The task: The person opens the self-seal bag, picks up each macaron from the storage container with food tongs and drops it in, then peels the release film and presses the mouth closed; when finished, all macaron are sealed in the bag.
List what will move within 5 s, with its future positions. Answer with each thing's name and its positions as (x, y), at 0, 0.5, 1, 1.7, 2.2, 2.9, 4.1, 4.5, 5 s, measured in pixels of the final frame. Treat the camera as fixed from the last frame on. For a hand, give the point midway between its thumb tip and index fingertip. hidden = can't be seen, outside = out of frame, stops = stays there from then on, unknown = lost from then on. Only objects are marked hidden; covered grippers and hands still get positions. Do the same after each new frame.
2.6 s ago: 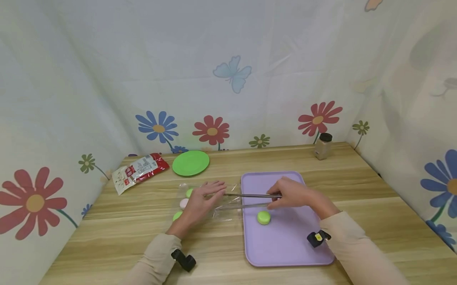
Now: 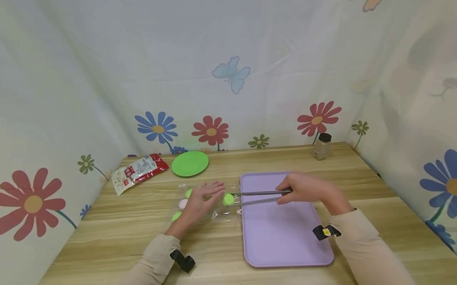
metal food tongs: (260, 197) (233, 202) (227, 205) (225, 205) (224, 205) (260, 214) (323, 187) (327, 196) (327, 198)
green macaron: (228, 199) (208, 210) (198, 216) (195, 217) (192, 219) stops
right hand: (274, 201) (246, 205) (239, 208) (238, 209) (237, 211) (273, 217) (320, 196) (323, 202) (321, 203)

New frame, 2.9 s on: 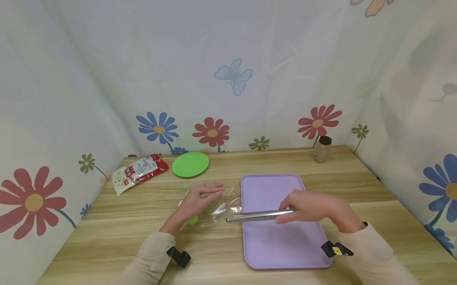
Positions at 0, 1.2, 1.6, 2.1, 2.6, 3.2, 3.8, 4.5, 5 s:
metal food tongs: (261, 215) (324, 189) (327, 198) (327, 201) (329, 202) stops
right hand: (274, 218) (320, 198) (323, 204) (321, 205) (322, 207) (316, 189) (246, 194) (220, 207) (217, 215)

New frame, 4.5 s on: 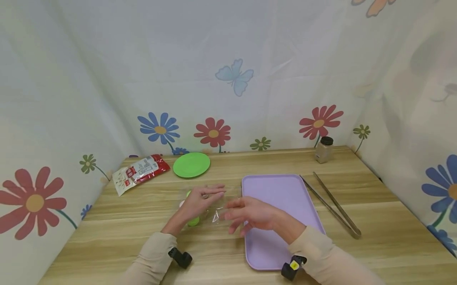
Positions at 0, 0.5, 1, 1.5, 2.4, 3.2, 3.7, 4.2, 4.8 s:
clear self-seal bag: (209, 208) (209, 210) (210, 209) (202, 219) (207, 246) (206, 239) stops
green macaron: (193, 221) (193, 221) (194, 217) (202, 233) (225, 249) (221, 238) stops
left hand: (221, 191) (219, 186) (218, 185) (203, 195) (189, 211) (186, 205) stops
right hand: (221, 208) (219, 215) (219, 216) (229, 216) (225, 205) (197, 184) (188, 192) (180, 198) (177, 191)

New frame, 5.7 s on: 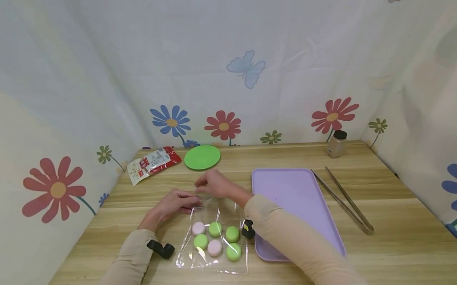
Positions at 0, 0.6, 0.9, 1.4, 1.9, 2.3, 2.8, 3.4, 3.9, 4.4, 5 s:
clear self-seal bag: (216, 230) (216, 230) (215, 227) (221, 220) stops
green macaron: (232, 234) (232, 234) (232, 234) (232, 234) (232, 234) (232, 234) (232, 234) (234, 219) (231, 219) stops
clear release film strip: hidden (204, 193) (228, 171) (267, 165) (271, 182) (271, 183) hidden hidden hidden hidden hidden
left hand: (196, 198) (196, 198) (196, 199) (195, 198) (196, 197) (196, 197) (196, 197) (194, 190) (193, 182) stops
right hand: (192, 187) (191, 183) (225, 156) (269, 156) (264, 194) (268, 189) (257, 174) (239, 182) (240, 180) (240, 180) (241, 184)

